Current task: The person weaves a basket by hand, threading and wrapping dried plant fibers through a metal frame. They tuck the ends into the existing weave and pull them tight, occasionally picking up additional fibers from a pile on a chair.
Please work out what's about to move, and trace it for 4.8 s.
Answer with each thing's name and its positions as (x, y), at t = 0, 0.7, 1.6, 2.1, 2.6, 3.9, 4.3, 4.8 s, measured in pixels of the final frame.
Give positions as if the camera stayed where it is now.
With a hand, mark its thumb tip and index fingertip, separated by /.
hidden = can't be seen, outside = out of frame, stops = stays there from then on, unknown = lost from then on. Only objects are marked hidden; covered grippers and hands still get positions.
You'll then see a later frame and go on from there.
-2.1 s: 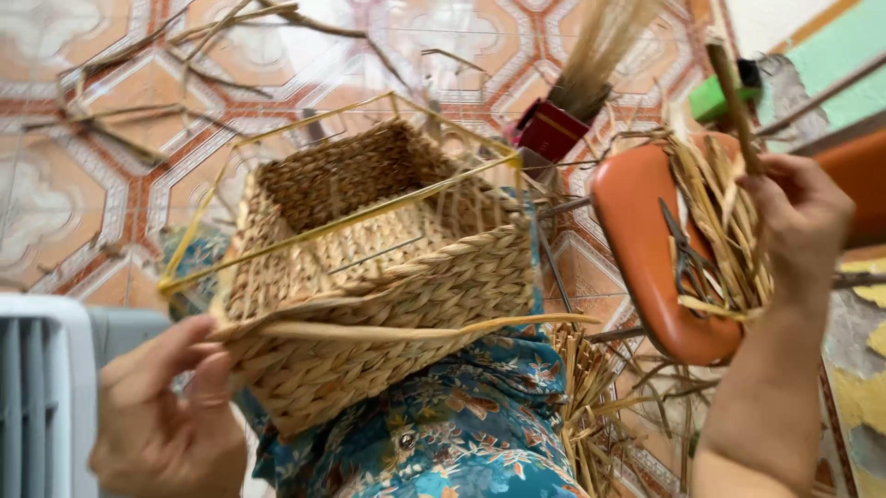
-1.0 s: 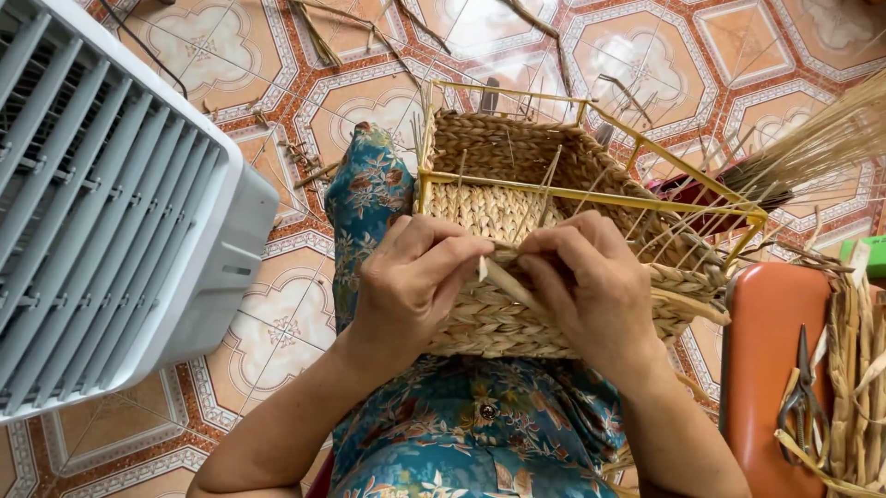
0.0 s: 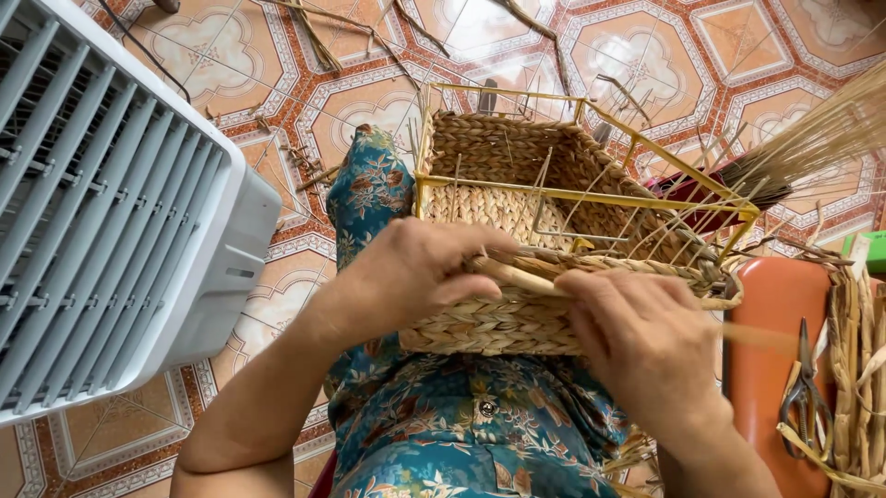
dried plant fiber strand: (581, 293) (618, 243) (645, 266) (633, 273) (655, 300) (591, 351) (590, 337) (703, 329)
dried plant fiber strand: (637, 274) (600, 282) (565, 347) (546, 316) (669, 311) (642, 279) (630, 274) (637, 278)
left hand: (501, 268)/(502, 240) (498, 242)/(507, 226) (514, 255)/(513, 248) (491, 240)/(487, 223) (541, 288)/(541, 261) (545, 282)/(560, 265) (523, 261)/(529, 237) (551, 276)/(553, 254)
right hand: (554, 306)/(562, 283) (609, 246)/(626, 241) (607, 291)/(616, 250) (570, 326)/(599, 278) (575, 301)/(570, 270) (559, 304)/(577, 263) (599, 294)/(605, 276) (614, 322)/(611, 295)

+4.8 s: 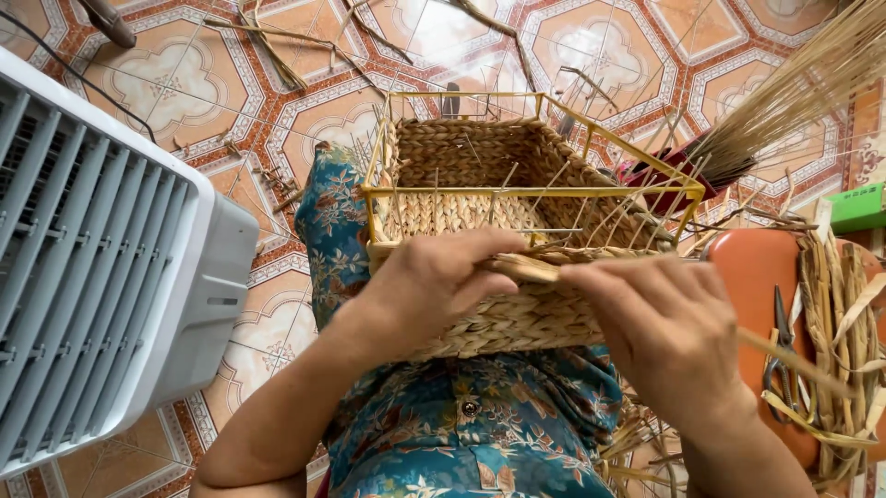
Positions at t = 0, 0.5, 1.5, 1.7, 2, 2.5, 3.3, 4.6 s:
dried plant fiber strand: (651, 297) (624, 246) (630, 259) (642, 256) (638, 286) (593, 181) (676, 171) (569, 286)
dried plant fiber strand: (588, 256) (539, 278) (562, 287) (560, 285) (584, 284) (570, 303) (564, 342) (560, 337)
left hand: (508, 264)/(508, 242) (491, 242)/(491, 229) (501, 255)/(500, 220) (507, 258)/(510, 212) (545, 280)/(552, 248) (517, 287)/(522, 278) (521, 279)/(512, 271) (520, 273)/(514, 251)
right hand: (568, 301)/(561, 274) (539, 247)/(536, 222) (546, 303)/(569, 257) (551, 287)/(560, 262) (561, 279)/(566, 255) (536, 263)/(567, 247) (609, 112)/(594, 100) (530, 225)/(507, 224)

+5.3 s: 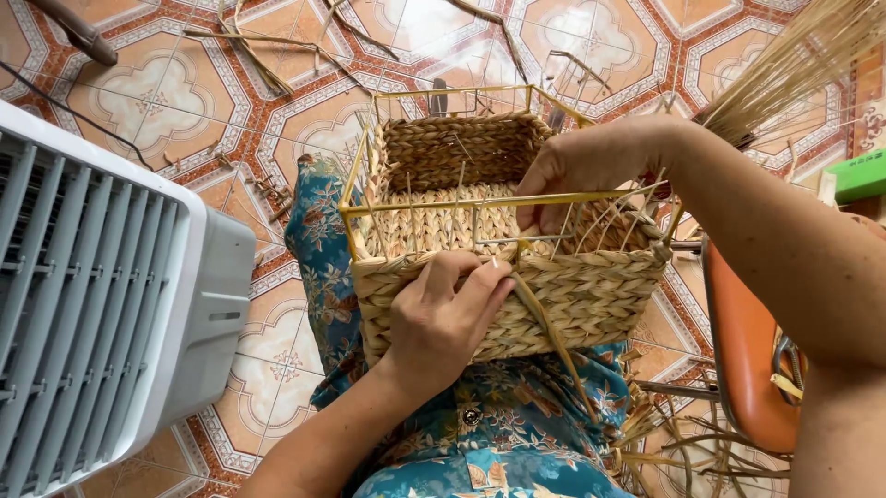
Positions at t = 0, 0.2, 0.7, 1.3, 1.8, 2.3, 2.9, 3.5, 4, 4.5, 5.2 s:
woven basket with yellow metal frame: (491, 228) (490, 230) (489, 232) (489, 229) (495, 235) (491, 239) (481, 243) (481, 243) (485, 240) (481, 234) (479, 233)
dried plant fiber strand: (533, 235) (535, 234) (540, 233) (551, 237) (572, 256) (572, 256) (559, 249) (587, 333) (642, 286) (614, 281) (599, 199)
dried plant fiber strand: (558, 346) (560, 361) (560, 361) (560, 361) (560, 361) (560, 361) (560, 361) (560, 361) (544, 347) (591, 257) (635, 291)
left hand: (511, 282)/(497, 269) (503, 276)/(495, 271) (505, 325)/(497, 284) (539, 289)/(544, 263) (554, 283)/(571, 276) (538, 264)/(539, 259) (516, 319)/(526, 299) (541, 313)/(561, 306) (461, 270)/(482, 240) (509, 273)/(541, 250) (524, 237)/(521, 226)
right hand: (539, 224)/(517, 230) (547, 219)/(536, 228) (550, 225)/(538, 231) (536, 206)/(530, 230) (534, 206)/(515, 226) (545, 150)/(524, 153) (594, 326)/(566, 302) (600, 321)/(606, 281) (630, 293)/(608, 278) (617, 303)/(609, 284) (530, 265)/(536, 253)

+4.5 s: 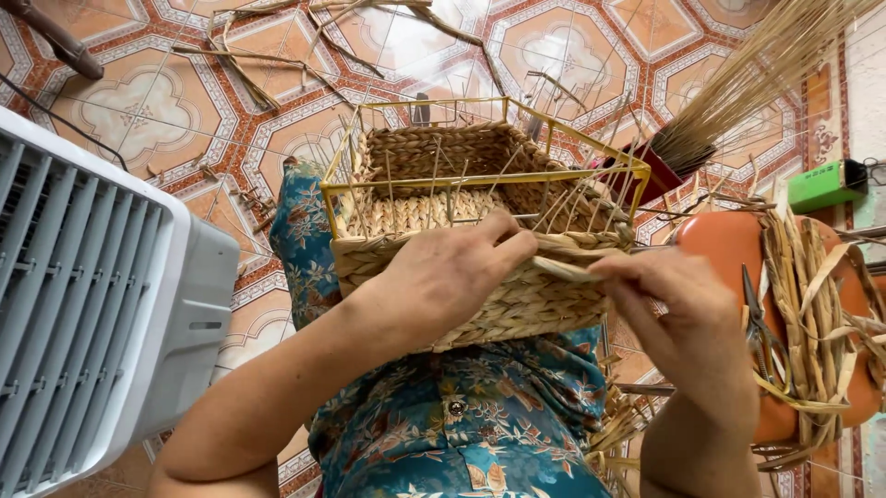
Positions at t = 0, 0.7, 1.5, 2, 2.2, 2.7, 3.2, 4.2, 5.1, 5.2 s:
woven basket with yellow metal frame: (471, 228) (469, 228) (476, 222) (476, 221) (471, 225) (471, 222) (472, 216) (468, 218) (492, 215) (490, 214)
dried plant fiber strand: (595, 274) (581, 197) (629, 249) (584, 238) (573, 255) (618, 287) (591, 273) (651, 229) (636, 235) (637, 235)
dried plant fiber strand: (574, 252) (615, 284) (573, 282) (651, 248) (662, 229) (618, 245) (595, 254) (592, 258) (604, 263) (605, 263)
left hand: (497, 268)/(528, 245) (511, 233)/(509, 223) (521, 229)/(522, 229) (525, 238)/(526, 228) (523, 230)/(524, 224) (558, 247)/(569, 232) (532, 235)/(534, 204) (546, 229)/(555, 219) (533, 246)/(551, 213) (530, 247)/(547, 213)
right hand: (599, 295)/(591, 276) (517, 260)/(522, 249) (579, 292)/(588, 272) (560, 230)/(566, 208) (603, 234)/(587, 235) (621, 258)/(630, 231) (607, 277)/(603, 261) (611, 238)/(625, 215) (796, 258)/(787, 248) (795, 273)/(787, 264)

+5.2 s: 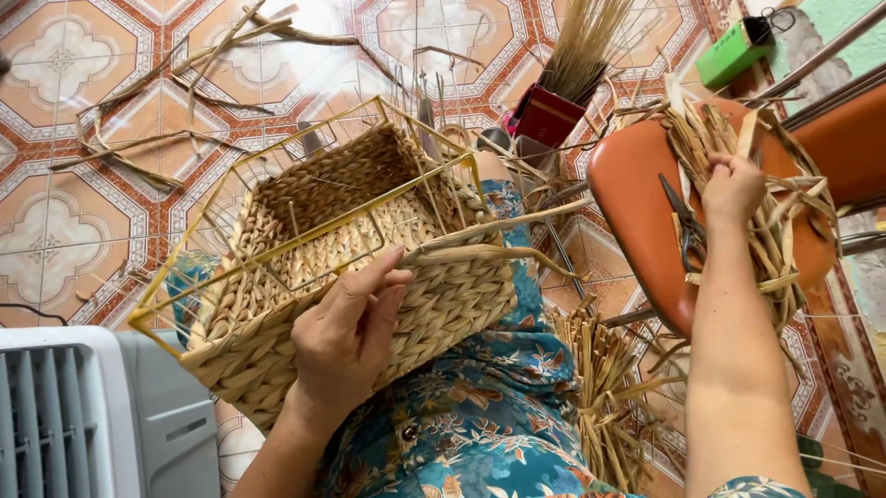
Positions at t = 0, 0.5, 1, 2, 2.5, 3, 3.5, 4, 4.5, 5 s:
woven basket with yellow metal frame: (349, 263) (351, 261) (340, 270) (337, 263) (337, 263) (337, 263) (337, 263) (327, 264) stops
dried plant fiber strand: (498, 253) (502, 254) (488, 245) (488, 245) (488, 245) (488, 245) (488, 245) (482, 245) (468, 252) (476, 261)
thick dried plant fiber strand: hidden (739, 126) (687, 161) (487, 299) (487, 360) (468, 358) (494, 328) (468, 240) (461, 248) (468, 234)
left hand: (396, 284)/(392, 249) (397, 284)/(398, 254) (477, 303)/(479, 272) (428, 364)/(405, 301) (461, 364)/(443, 349) (447, 372)/(440, 370) (475, 343)/(457, 344) (421, 258)/(409, 235) (407, 284)/(402, 289) (413, 242)/(393, 237)
right hand: (718, 160)/(708, 153) (748, 148)/(749, 139) unknown

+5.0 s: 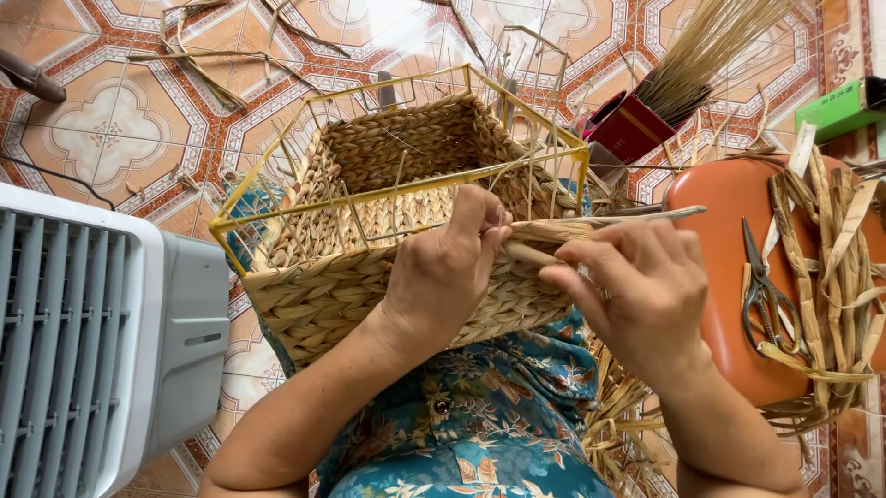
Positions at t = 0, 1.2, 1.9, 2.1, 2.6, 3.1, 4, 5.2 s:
dried plant fiber strand: (609, 221) (587, 251) (587, 248) (613, 273) (585, 268) (596, 280) hidden hidden
dried plant fiber strand: (554, 261) (600, 214) (621, 227) (605, 247) (587, 254) (623, 276) hidden hidden
thick dried plant fiber strand: (568, 232) (572, 273) (571, 267) (621, 233) (662, 220) (606, 228) (618, 252) (573, 260)
left hand: (505, 225)/(490, 215) (531, 224)/(531, 219) (530, 241)/(541, 196) (573, 252)/(565, 233) (533, 229)/(540, 218) (559, 221)/(559, 212) (581, 249)/(579, 222) (534, 216)/(536, 210)
right hand: (546, 264)/(560, 243) (596, 219)/(604, 176) (584, 287)/(600, 270) (616, 236)/(630, 225) (599, 197)/(596, 190) (619, 225)/(625, 175) (633, 277)/(638, 250) (576, 189)/(583, 159)

